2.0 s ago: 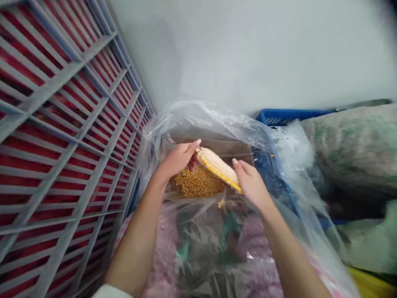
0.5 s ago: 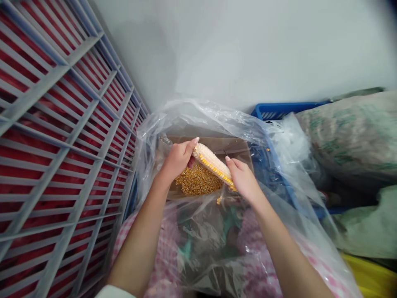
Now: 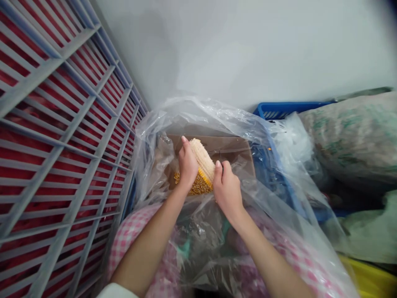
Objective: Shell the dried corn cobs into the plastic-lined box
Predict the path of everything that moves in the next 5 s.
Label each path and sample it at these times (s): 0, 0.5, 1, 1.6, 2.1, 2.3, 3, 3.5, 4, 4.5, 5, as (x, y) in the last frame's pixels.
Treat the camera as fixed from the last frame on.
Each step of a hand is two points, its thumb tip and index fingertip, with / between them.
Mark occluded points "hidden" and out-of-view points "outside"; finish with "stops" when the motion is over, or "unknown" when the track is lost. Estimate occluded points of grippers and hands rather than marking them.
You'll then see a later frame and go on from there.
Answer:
long pale corn cob: (204, 161) (206, 163) (211, 157) (237, 170) (239, 171) (235, 171) (242, 170) (243, 171) (235, 174) (217, 172) (246, 165)
green-handled screwdriver: hidden hidden hidden hidden hidden hidden hidden hidden (278, 155) (251, 157) hidden
left hand: (183, 139)/(197, 147) (191, 143)/(202, 149) (201, 150)/(215, 159) (235, 179)/(229, 184) (233, 176)/(230, 183) (229, 172)/(226, 181) (223, 165)/(222, 171) (225, 169)/(224, 182) (204, 166)/(213, 168) (190, 163)/(195, 161) (201, 151)/(218, 160)
right hand: (217, 166)/(216, 173) (221, 166)/(218, 177) (225, 163)/(223, 171) (256, 151)/(248, 155) (262, 157)/(254, 160) (258, 157)/(251, 160) (271, 157)/(263, 157) (273, 155)/(266, 157) (288, 153)/(268, 163) (260, 152)/(244, 162) unknown

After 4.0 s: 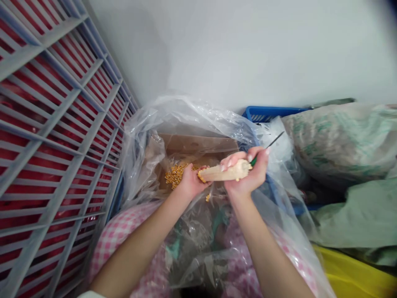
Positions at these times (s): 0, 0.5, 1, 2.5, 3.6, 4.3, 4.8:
long pale corn cob: (223, 172) (206, 170) (233, 164) (205, 158) (202, 156) (195, 154) (195, 156)
green-handled screwdriver: (261, 154) (237, 155) hidden hidden hidden hidden hidden
left hand: (194, 165)/(203, 167) (180, 161)/(185, 159) (191, 149)/(208, 158) (198, 143)/(200, 133) (190, 139)/(190, 129) (174, 130)/(189, 137) (187, 134)/(189, 134)
right hand: (269, 151)/(252, 161) (245, 151)/(231, 160) unknown

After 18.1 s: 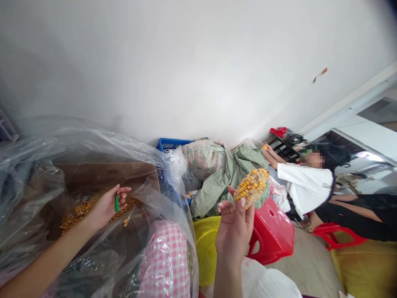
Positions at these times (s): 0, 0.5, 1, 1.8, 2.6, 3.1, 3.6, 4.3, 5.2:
short patchy yellow corn cob: (251, 187) (251, 184) (255, 182) (267, 182) (276, 181) (226, 163) (119, 171) (105, 178) (104, 178)
green-handled screwdriver: hidden (113, 205) (113, 203) (112, 203) (109, 199) (107, 197) (93, 189) hidden hidden
right hand: (241, 200)/(241, 194) (245, 197)/(239, 199) (246, 193)/(241, 194) (257, 195)/(251, 195) (277, 199)/(264, 197) (221, 178)/(212, 175) (124, 182)/(121, 183) (115, 185)/(108, 185) (110, 188)/(110, 183)

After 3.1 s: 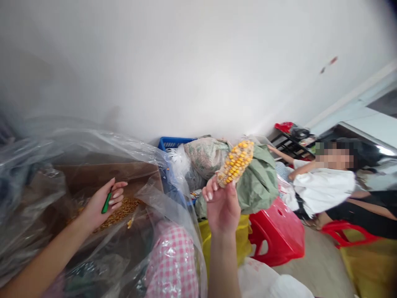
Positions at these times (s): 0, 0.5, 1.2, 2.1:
short patchy yellow corn cob: (236, 163) (119, 172) (104, 181) (103, 181)
green-handled screwdriver: (107, 200) (92, 193) hidden hidden
left hand: (114, 175)/(123, 183) (101, 163)/(116, 160) (96, 167)/(110, 168) (95, 168)/(108, 171)
right hand: (231, 180)/(220, 177) (124, 185)/(121, 186) (115, 188)/(108, 188) (110, 192)/(110, 186)

